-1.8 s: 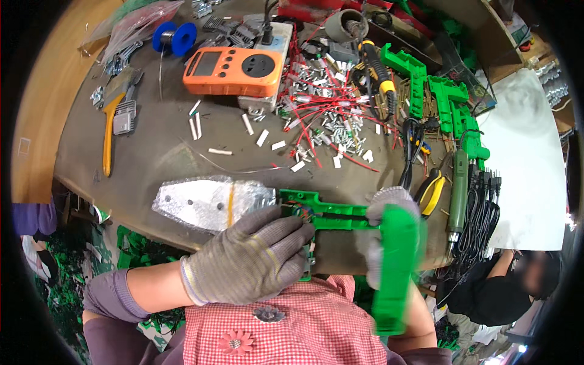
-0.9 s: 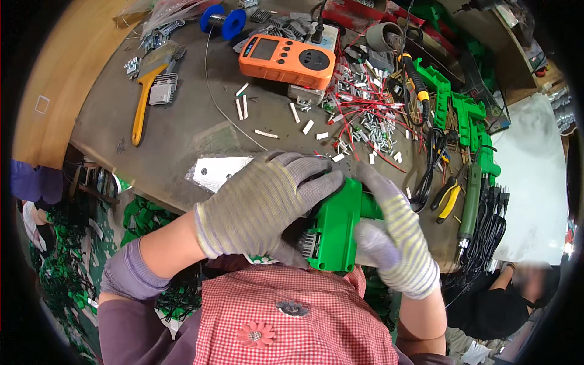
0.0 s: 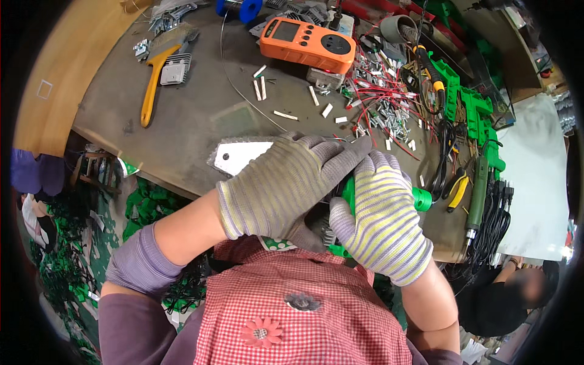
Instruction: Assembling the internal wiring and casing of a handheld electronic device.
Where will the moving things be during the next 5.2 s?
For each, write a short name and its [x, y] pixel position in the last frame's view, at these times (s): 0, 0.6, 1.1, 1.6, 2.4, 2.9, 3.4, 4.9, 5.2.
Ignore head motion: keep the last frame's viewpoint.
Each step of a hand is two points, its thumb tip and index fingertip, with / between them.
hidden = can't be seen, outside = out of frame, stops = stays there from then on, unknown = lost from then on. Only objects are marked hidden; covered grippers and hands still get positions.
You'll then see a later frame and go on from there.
green casing cover half: [348, 196] [315, 209] [402, 208] [387, 206] [381, 204] [411, 211] [420, 208] [413, 189] [413, 189]
green corded welding tool with bubble-wrapped plate: [328, 197] [302, 216] [357, 185] [351, 185] [347, 184] [373, 184] [377, 181] [369, 182] [369, 182]
left hand: [322, 237]/[362, 136] [316, 226]/[369, 132] [290, 233]/[343, 139] [315, 266]/[372, 166] [319, 262]/[375, 171] [335, 276]/[388, 162] [465, 216]/[486, 82] [389, 146]/[411, 126] [396, 159]/[415, 140]
right hand: [340, 203]/[358, 159] [346, 198]/[362, 146] [386, 152]/[390, 151] [366, 239]/[365, 223] [404, 248]/[355, 228] [376, 162]/[379, 163] [381, 156]/[383, 162] [433, 121]/[440, 103] [423, 115]/[423, 111]

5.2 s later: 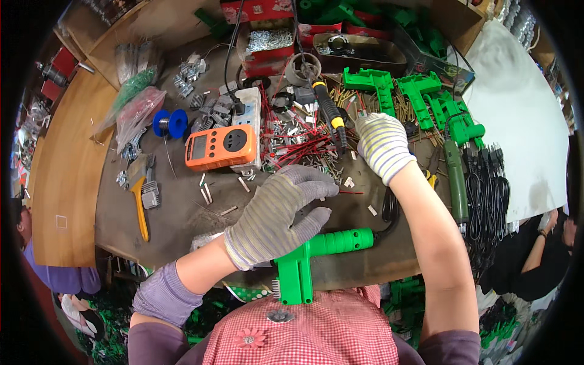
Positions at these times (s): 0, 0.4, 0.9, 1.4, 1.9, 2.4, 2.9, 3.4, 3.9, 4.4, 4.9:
green casing cover half: [295, 262] [295, 262] [295, 262] [285, 254] [291, 259] [291, 259] [291, 259] [291, 259] [291, 259] [291, 259] [296, 274]
green corded welding tool with bubble-wrapped plate: [276, 258] [276, 258] [276, 258] [266, 245] [267, 250] [267, 250] [267, 250] [267, 250] [267, 250] [267, 250] [288, 265]
long brass screw: hidden [306, 206] hidden hidden hidden hidden [308, 234] [308, 234] [308, 234] [308, 234] hidden
long brass screw: hidden [325, 212] [313, 261] hidden hidden hidden hidden hidden hidden hidden hidden
left hand: [316, 214]/[330, 189] [310, 217]/[310, 206] [327, 237]/[339, 228] [254, 189]/[257, 180] [251, 184]/[248, 181] [284, 241]/[291, 233] [286, 204]/[280, 202] [275, 299]/[279, 288] [277, 319]/[282, 310] [287, 204]/[286, 197] [351, 238]/[357, 226]
right hand: [364, 135]/[363, 130] [328, 231]/[329, 199] [327, 271]/[319, 257] [319, 288]/[304, 272] [325, 179]/[321, 170] [340, 189]/[334, 182] [342, 256]/[340, 249] [327, 317]/[310, 310] [325, 318]/[310, 309] [371, 255]/[378, 245] [360, 261]/[357, 253]

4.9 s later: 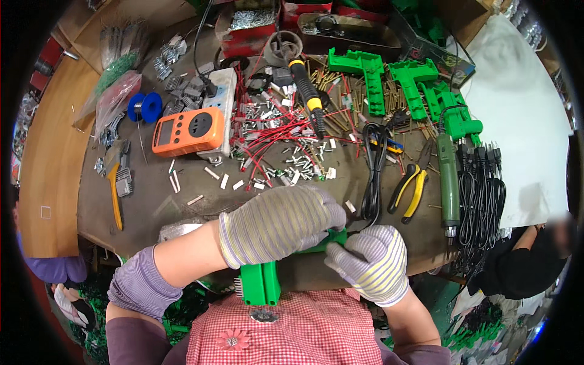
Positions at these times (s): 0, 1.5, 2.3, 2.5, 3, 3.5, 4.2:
green casing cover half: [260, 274] [251, 237] [255, 236] [255, 237] [250, 236] [251, 235] [287, 274]
green corded welding tool with bubble-wrapped plate: [250, 265] [237, 240] [241, 240] [241, 241] [238, 242] [238, 240] [233, 230]
dark green electric screwdriver: [449, 182] [458, 246] [441, 230] [435, 233] [462, 252] [444, 255] outside
left hand: [325, 237]/[333, 224] [329, 255]/[331, 224] [333, 254]/[326, 230] [330, 254]/[319, 234] [326, 250]/[325, 226] [331, 252]/[328, 227] [330, 207]/[322, 185]
right hand: [335, 262]/[332, 254] [415, 282]/[428, 172] [357, 257]/[381, 201] [341, 257]/[363, 203] [419, 305]/[423, 194] [374, 284]/[395, 204] outside

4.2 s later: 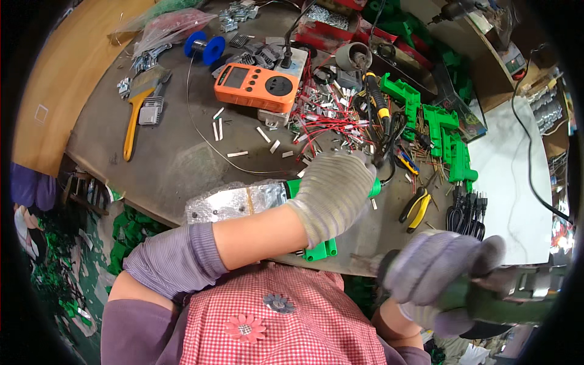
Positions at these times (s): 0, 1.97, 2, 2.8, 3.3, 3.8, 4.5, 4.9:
green casing cover half: [319, 246] [323, 261] [322, 259] [318, 261] [315, 254] [309, 247] [314, 249] [314, 248]
green corded welding tool with bubble-wrapped plate: [285, 192] [300, 240] [299, 239] [296, 238] [294, 231] [287, 233] [293, 238] [292, 238]
dark green electric screwdriver: [479, 294] [435, 219] [431, 215] [412, 213] [415, 182] [412, 258] [402, 261] [400, 260]
left hand: [360, 199]/[358, 178] [305, 254]/[335, 245] [305, 254]/[335, 245] [307, 252]/[331, 243] [299, 245]/[333, 239] [274, 257]/[292, 207] [279, 260]/[301, 204] [281, 261]/[305, 204]
right hand: [451, 336]/[488, 256] [391, 269]/[405, 163] [390, 266]/[403, 163] [336, 261]/[351, 197] [358, 222]/[335, 165] [462, 255]/[466, 243] [462, 259]/[444, 251] [461, 259]/[442, 250]

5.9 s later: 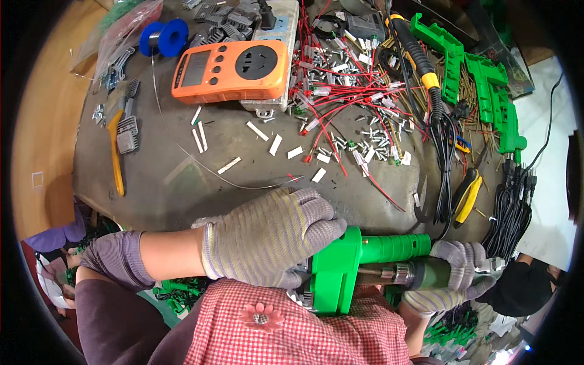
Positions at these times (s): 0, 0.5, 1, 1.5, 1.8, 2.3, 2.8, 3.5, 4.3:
green casing cover half: [337, 263] [334, 258] [337, 258] [343, 259] [344, 258] [343, 257] [337, 273] [329, 259] [273, 239]
green corded welding tool with bubble-wrapped plate: [310, 256] [307, 243] [309, 245] [317, 247] [319, 247] [318, 245] [321, 254] [306, 244] [235, 260]
dark green electric screwdriver: [431, 274] [465, 250] [457, 240] [457, 234] [455, 230] [458, 222] [463, 208] [507, 186] hidden
left hand: [298, 274]/[347, 225] [287, 271]/[297, 212] [289, 273]/[295, 210] [293, 274]/[301, 223] [294, 272]/[298, 221] [295, 267]/[303, 216] [276, 262]/[296, 218] [269, 265]/[297, 219] [227, 252]/[232, 213]
right hand: [498, 275]/[481, 266] [526, 251]/[518, 242] [519, 235]/[507, 224] [506, 222]/[503, 216] [500, 217]/[497, 211] [504, 210]/[502, 200] [508, 198]/[497, 178] [510, 180]/[519, 159] [523, 161]/[525, 121]

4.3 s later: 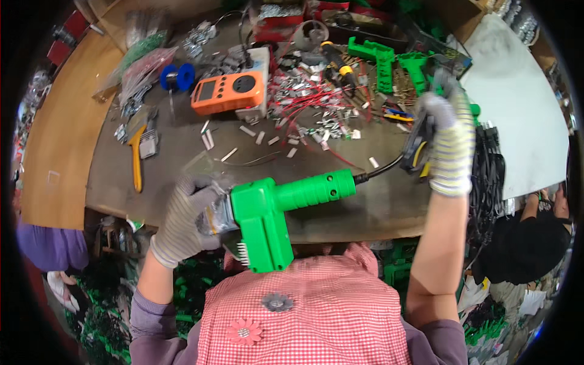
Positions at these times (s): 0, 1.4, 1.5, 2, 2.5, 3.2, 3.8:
left hand: [226, 234]/[229, 190] [188, 313]/[188, 311] [196, 311]/[196, 307] [182, 273]/[181, 265] [166, 251]/[165, 244] [135, 51]/[132, 42] [147, 38]/[139, 34]
right hand: [431, 92]/[434, 72] [321, 198]/[314, 176] [347, 177]/[329, 166] [338, 199]/[334, 193] [369, 84]/[364, 77] [358, 237]/[381, 202] [363, 222]/[382, 208]

